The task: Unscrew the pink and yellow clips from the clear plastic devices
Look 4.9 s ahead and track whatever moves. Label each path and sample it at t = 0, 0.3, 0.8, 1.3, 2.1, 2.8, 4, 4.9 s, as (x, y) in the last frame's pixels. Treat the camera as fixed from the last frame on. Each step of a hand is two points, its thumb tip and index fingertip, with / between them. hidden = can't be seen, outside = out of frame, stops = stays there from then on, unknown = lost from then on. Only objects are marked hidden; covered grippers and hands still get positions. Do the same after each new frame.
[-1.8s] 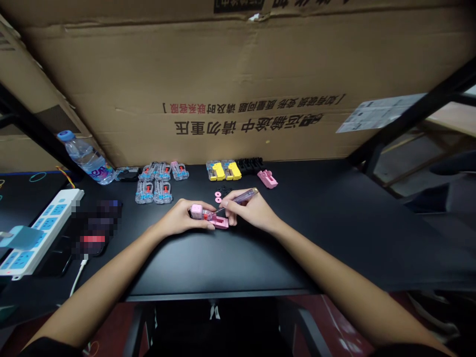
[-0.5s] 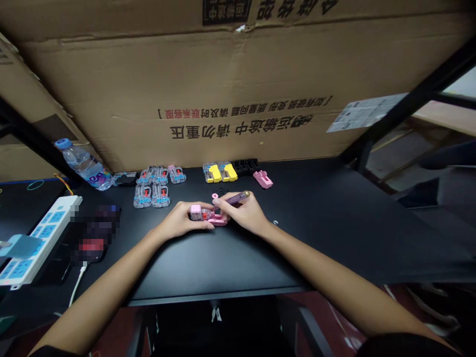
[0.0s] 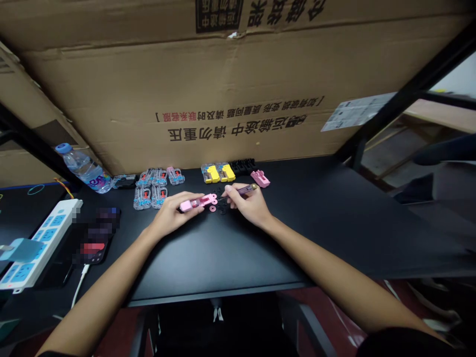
purple screwdriver: (241, 191) (230, 202) (223, 211) (227, 203) (224, 209) (229, 210) (253, 182) (235, 199)
clear device with pink cap: (190, 204) (193, 208) (195, 209) (195, 208) (194, 196) (203, 199) (191, 201) (191, 180)
pink clip: (206, 199) (202, 197) (203, 198) (202, 197) (212, 204) (215, 215) (246, 183) (247, 187)
left hand: (202, 209)/(204, 196) (199, 208)/(203, 201) (200, 210)/(203, 201) (203, 211)/(201, 199) (206, 207)/(200, 192) (207, 210)/(207, 202) (197, 203)/(193, 200) (199, 213)/(199, 191)
right hand: (224, 186)/(223, 198) (213, 203)/(208, 204) (211, 211)/(203, 209) (214, 200)/(212, 208) (211, 210)/(207, 205) (216, 206)/(217, 214) (245, 180)/(241, 182) (231, 197)/(223, 198)

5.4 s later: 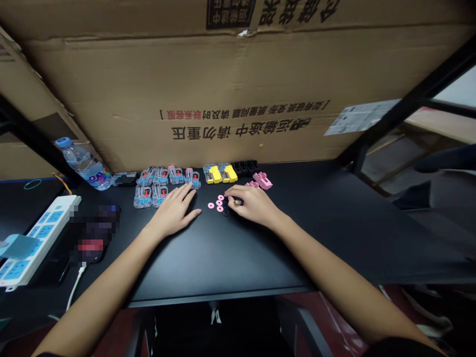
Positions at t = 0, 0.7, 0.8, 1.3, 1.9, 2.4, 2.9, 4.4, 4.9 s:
purple screwdriver: (237, 201) (223, 197) (222, 199) (221, 211) (228, 219) (234, 216) (246, 204) (244, 198) (240, 209)
clear device with yellow cap: (208, 174) (208, 174) (207, 175) (201, 185) (191, 210) (201, 207) (200, 212) (201, 209) (191, 206)
yellow clip: (216, 174) (216, 174) (213, 176) (208, 188) (198, 207) (214, 214) (213, 222) (215, 220) (210, 205)
left hand: (201, 210)/(199, 191) (201, 213)/(207, 206) (202, 212)/(206, 204) (190, 205)/(196, 195) (202, 219)/(204, 187) (190, 209)/(200, 203) (211, 230)/(209, 216) (213, 228)/(213, 208) (205, 213)/(204, 201)
right hand: (231, 199)/(221, 199) (222, 196)/(214, 179) (221, 199)/(212, 184) (218, 208)/(202, 196) (212, 222)/(201, 212) (222, 219)/(227, 219) (235, 195)/(223, 203) (231, 184)/(225, 200) (224, 203)/(218, 211)

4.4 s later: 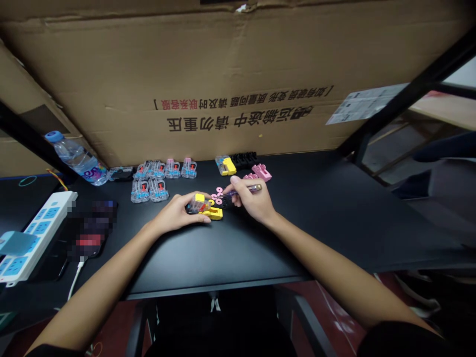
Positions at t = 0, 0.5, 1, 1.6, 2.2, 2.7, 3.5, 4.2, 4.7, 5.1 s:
purple screwdriver: (242, 190) (239, 202) (231, 204) (227, 202) (231, 197) (227, 199) (228, 204) (249, 181) (258, 178) (237, 184)
clear device with yellow cap: (199, 202) (189, 200) (195, 203) (196, 203) (200, 202) (180, 184) (198, 187) (189, 183) (183, 192) (182, 194)
yellow clip: (213, 213) (207, 198) (206, 196) (205, 193) (205, 191) (198, 183) (209, 202) (237, 179) (247, 177) hidden
left hand: (211, 221)/(212, 201) (203, 206)/(201, 194) (202, 209)/(206, 195) (200, 204)/(205, 193) (204, 211)/(206, 191) (195, 190)/(184, 180) (202, 194)/(204, 189) (190, 186)/(189, 177) (184, 193)/(185, 190) (191, 200)/(195, 195)
right hand: (229, 176)/(223, 193) (222, 196)/(216, 204) (218, 206)/(208, 205) (212, 196)/(217, 213) (214, 187)/(214, 201) (215, 194)/(215, 205) (211, 203)/(210, 203) (241, 182)/(245, 184) (243, 176)/(246, 171) (224, 182)/(222, 176)

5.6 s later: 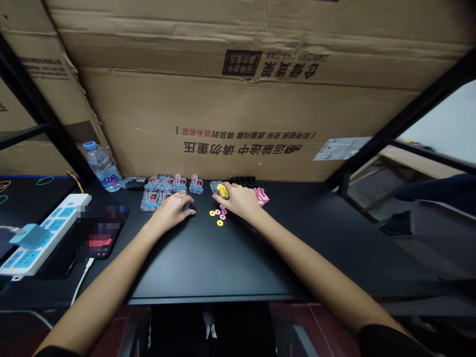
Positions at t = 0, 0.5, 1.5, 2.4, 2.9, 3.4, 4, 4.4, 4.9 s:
purple screwdriver: (235, 199) (232, 196) (233, 227) (232, 225) (247, 214) (241, 210) (242, 209) (248, 211) (241, 216)
clear device with yellow cap: (216, 187) (216, 189) (208, 222) (205, 207) (203, 219) (203, 219) (204, 218) stops
yellow clip: (222, 190) (226, 190) (218, 220) (217, 220) (218, 227) (219, 228) (220, 227) (218, 218) (218, 206)
clear plastic device: (150, 200) (137, 201) hidden (146, 200) stops
left hand: (195, 211)/(194, 205) (193, 202)/(194, 201) (177, 191)/(174, 191) (207, 215)/(205, 209) (212, 239)/(210, 221) (214, 238)/(211, 226) (215, 237)/(216, 214) (213, 229)/(214, 217) (211, 218)/(216, 210)
right hand: (216, 195)/(225, 187) (222, 195)/(224, 185) (219, 229)/(213, 220) (218, 228)/(228, 233) (244, 200)/(228, 204) (228, 201)/(225, 216) (229, 195)/(224, 213) (234, 203)/(227, 219) (228, 213)/(219, 217)

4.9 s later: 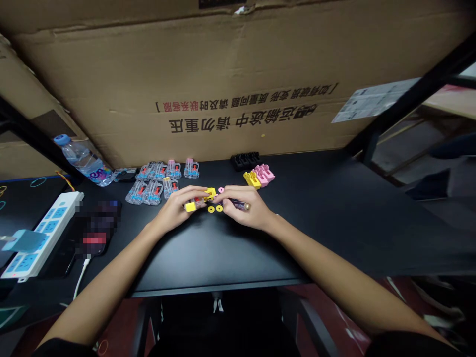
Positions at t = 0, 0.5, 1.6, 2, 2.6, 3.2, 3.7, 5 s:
purple screwdriver: (235, 204) (234, 206) (278, 153) (278, 160) (277, 172) stops
clear device with yellow cap: (195, 204) (198, 205) (163, 178) (169, 181) (196, 184) (197, 186) (200, 193) (189, 186)
yellow clip: (210, 194) (211, 193) (185, 175) (189, 176) (211, 196) (209, 201) (212, 205) (245, 178)
left hand: (205, 206)/(211, 197) (205, 206)/(213, 196) (184, 177)/(171, 170) (188, 182)/(180, 176) (202, 194)/(201, 187) (201, 194)/(202, 188) (204, 200)/(207, 193) (195, 193)/(192, 176)
right hand: (223, 200)/(213, 206) (222, 202)/(214, 207) (276, 155)/(275, 151) unknown

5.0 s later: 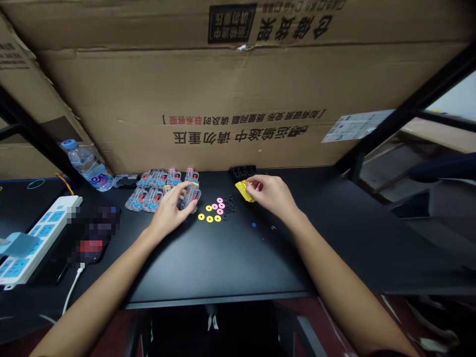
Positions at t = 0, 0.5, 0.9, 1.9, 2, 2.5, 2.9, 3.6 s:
clear device with yellow cap: (190, 194) (190, 200) (193, 204) (188, 199) (189, 199) (190, 200) (189, 201) (188, 196)
small yellow ring: (202, 216) (202, 216) (202, 216) (210, 207) (210, 206) (208, 198) (205, 190) (204, 190)
left hand: (195, 202)/(193, 185) (194, 200)/(192, 194) (193, 204)/(196, 200) (192, 206)/(192, 195) (192, 206)/(192, 195) (192, 206)/(194, 196) (191, 206)/(192, 195) (214, 226)/(219, 213)
right hand: (248, 186)/(244, 186) (230, 193)/(224, 196) (210, 225)/(203, 226) (209, 211)/(204, 207) (209, 209)/(206, 199) (208, 201)/(204, 189) (210, 189)/(206, 177) (226, 214)/(216, 208)

